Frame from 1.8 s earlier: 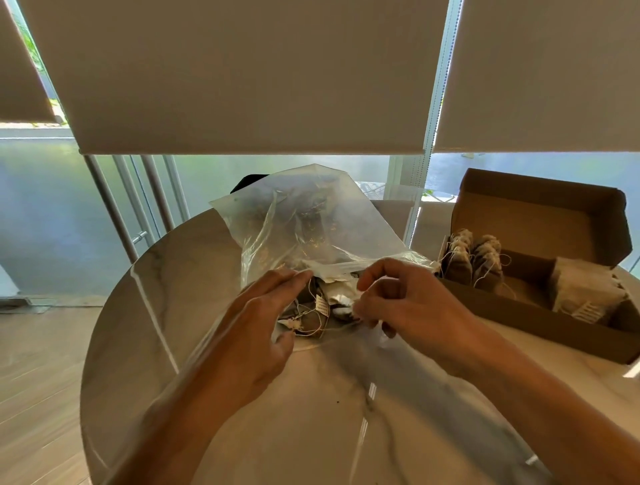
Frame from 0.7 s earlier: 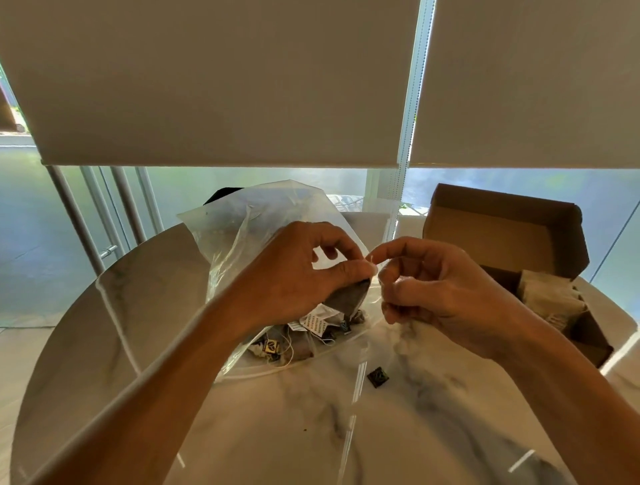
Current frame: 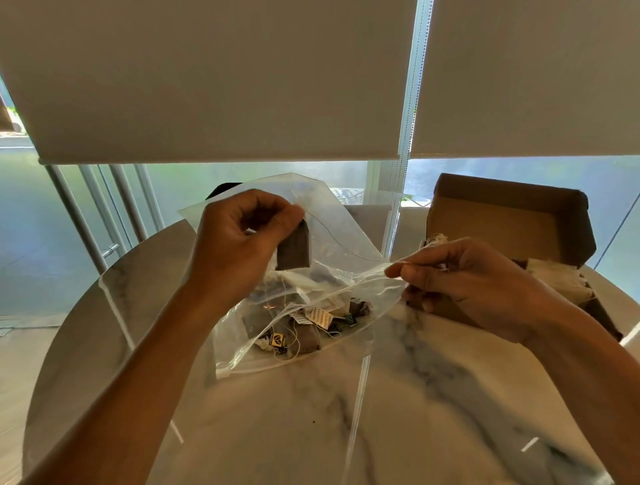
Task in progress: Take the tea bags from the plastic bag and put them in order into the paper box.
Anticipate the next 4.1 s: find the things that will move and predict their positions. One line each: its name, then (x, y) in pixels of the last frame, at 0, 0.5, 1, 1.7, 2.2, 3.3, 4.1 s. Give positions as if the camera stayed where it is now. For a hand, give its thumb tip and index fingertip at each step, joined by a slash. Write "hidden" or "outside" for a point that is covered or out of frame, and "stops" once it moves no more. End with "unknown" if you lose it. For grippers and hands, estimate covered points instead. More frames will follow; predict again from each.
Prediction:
dark tea bag: (293, 245) (357, 277) (445, 230) (436, 273) (431, 273) hidden hidden
dark tea bag: hidden hidden hidden hidden hidden (330, 336) (360, 222)
left hand: (299, 208)/(298, 207) (354, 235)/(355, 242) (361, 299)/(358, 288) (309, 286)/(342, 284) (280, 340)/(304, 342) (249, 349)/(262, 288) (297, 277)/(307, 297)
right hand: (402, 277)/(382, 275) (360, 272)/(359, 243) (452, 212)/(457, 210) (424, 272)/(426, 264) (445, 238)/(447, 232) (303, 330)/(294, 336) (392, 224)/(375, 230)

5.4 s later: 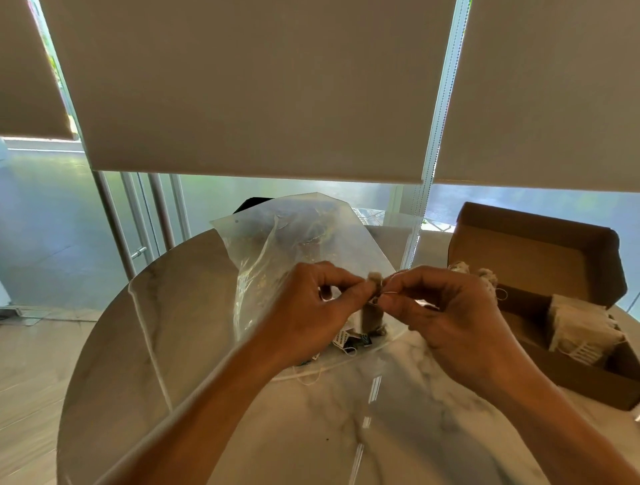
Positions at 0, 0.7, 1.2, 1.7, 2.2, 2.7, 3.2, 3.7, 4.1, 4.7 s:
clear plastic zip bag: (305, 248) (305, 248) (305, 248) (305, 248) (292, 256) (299, 261) (311, 257) stops
dark tea bag: (372, 305) (501, 300) (488, 310) hidden hidden hidden hidden hidden hidden hidden
dark tea bag: hidden hidden hidden (345, 343) (345, 343) (345, 343) (343, 352) (347, 337) (347, 275) (349, 262)
left hand: (375, 281)/(376, 287) (342, 322)/(361, 336) (331, 343)/(358, 348) (246, 373)/(277, 367) (231, 347)/(240, 299) (241, 354)/(252, 301) (254, 355)/(281, 306) (279, 352)/(285, 322) (371, 283)/(371, 234) (358, 257)/(355, 224)
right hand: (386, 304)/(376, 297) (502, 278)/(501, 269) (477, 307)/(478, 293) (393, 244)/(391, 245) (332, 224)/(317, 217) (337, 223)/(324, 217) (353, 363)/(335, 350) (362, 315)/(352, 311) (368, 258)/(360, 257) (381, 295)/(370, 293)

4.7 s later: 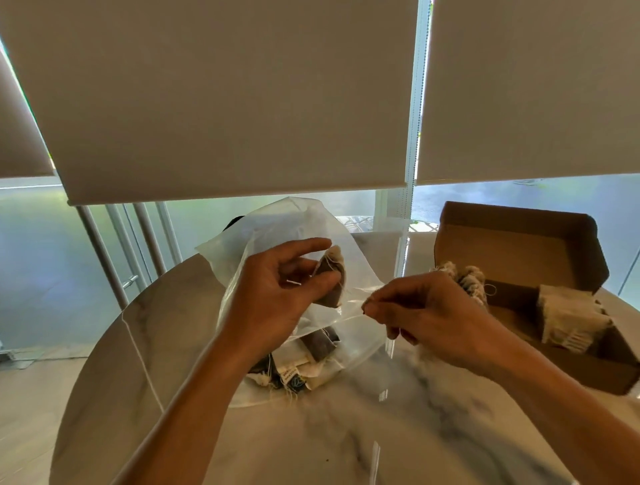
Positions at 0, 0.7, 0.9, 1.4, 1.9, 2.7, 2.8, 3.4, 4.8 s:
dark tea bag: (329, 278) (420, 275) (494, 258) (503, 290) (502, 289) (498, 298) stops
dark tea bag: (319, 343) (319, 343) (319, 343) (319, 343) (319, 343) (319, 343) (319, 343) (313, 338) (324, 276)
left hand: (339, 272)/(334, 239) (361, 322)/(356, 316) (347, 328)/(351, 330) (332, 322)/(350, 320) (334, 329)/(349, 327) (265, 381)/(286, 361) (258, 379)/(281, 345) (261, 386)/(267, 309) (324, 246)/(338, 255)
right hand: (366, 307)/(355, 306) (423, 257)/(418, 251) (504, 251)/(500, 240) (505, 277)/(494, 269) (499, 276)/(495, 262) (476, 244)/(472, 240) (443, 251)/(438, 247) (313, 342)/(321, 329) (345, 342)/(341, 348)

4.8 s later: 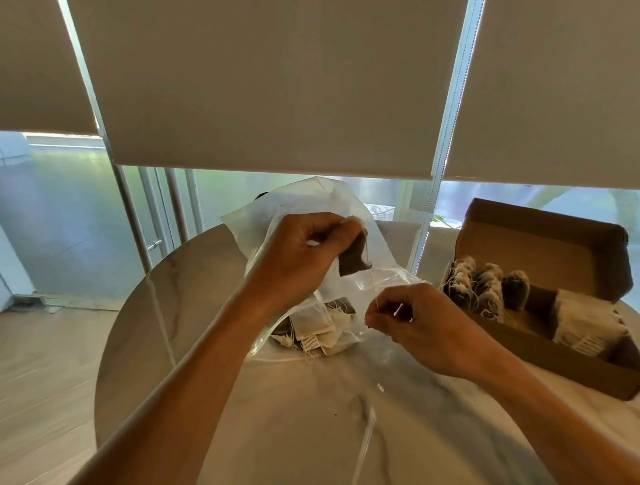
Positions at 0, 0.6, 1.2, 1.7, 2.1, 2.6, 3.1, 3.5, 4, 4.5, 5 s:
dark tea bag: (352, 250) (371, 294) (386, 286) (522, 276) (524, 296) (523, 300) (518, 293) stops
white tea bag: hidden hidden hidden hidden hidden hidden hidden hidden (330, 336) (325, 341) (340, 313)
left hand: (358, 221)/(368, 232) (385, 259)/(389, 268) (406, 304)/(395, 234) (362, 308)/(368, 313) (355, 298)/(371, 298) (346, 305)/(366, 306) (315, 345)/(329, 340) (273, 351)/(299, 333) (272, 348)/(289, 288) (270, 349)/(289, 289) (276, 348)/(291, 290)
right hand: (363, 314)/(359, 319) (383, 282)/(380, 277) (398, 267)/(396, 258) (531, 253)/(528, 241) (527, 279)/(519, 272) (519, 282)/(512, 275) (530, 263)/(535, 249) (470, 254)/(468, 247) (334, 338)/(319, 329) (321, 336)/(310, 336) (350, 289)/(343, 293)

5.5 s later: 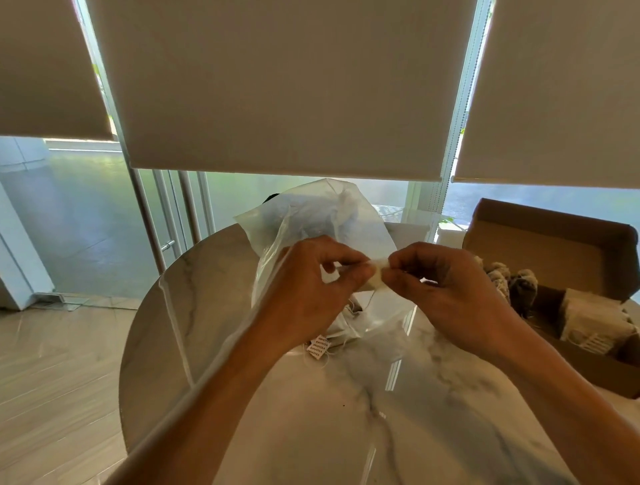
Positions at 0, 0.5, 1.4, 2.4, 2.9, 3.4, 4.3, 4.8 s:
white tea bag: (371, 276) (352, 228) (380, 278) (598, 323) stops
left hand: (373, 263)/(373, 258) (344, 204)/(349, 196) (377, 259)/(379, 260) (350, 297)/(374, 294) (348, 297)/(373, 299) (346, 300)/(373, 302) (321, 327)/(341, 326) (291, 335)/(317, 285)
right hand: (381, 273)/(376, 264) (352, 319)/(349, 329) (408, 274)/(400, 243) (602, 325)/(599, 323) (597, 336)/(589, 298) (588, 334)/(582, 299) (572, 302)/(581, 261) (346, 343)/(336, 328)

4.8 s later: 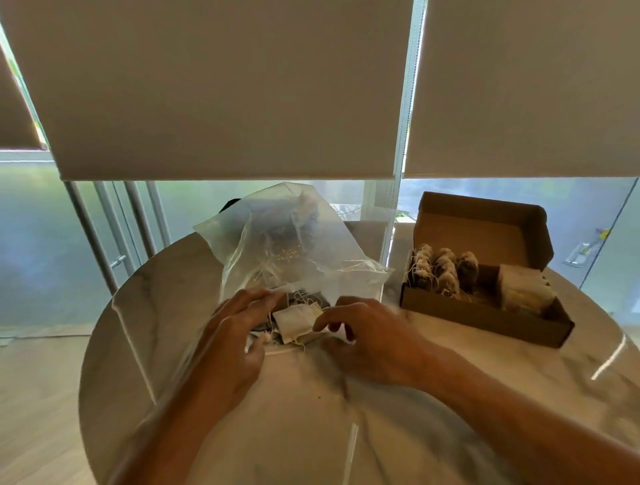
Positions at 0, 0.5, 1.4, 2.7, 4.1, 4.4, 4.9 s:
white tea bag: (297, 321) (291, 320) (322, 272) (531, 287) hidden (521, 294) (521, 294)
left hand: (262, 338)/(284, 286) (262, 340)/(274, 271) (312, 261)/(314, 269) (303, 302)/(325, 308) (255, 348)/(283, 317) (246, 340)/(277, 278) (250, 334)/(276, 273)
right hand: (317, 338)/(306, 325) (296, 328)/(290, 323) (339, 275)/(334, 266) (543, 269)/(538, 271) (422, 294)/(418, 279) (304, 340)/(315, 337) (295, 309)/(299, 318)

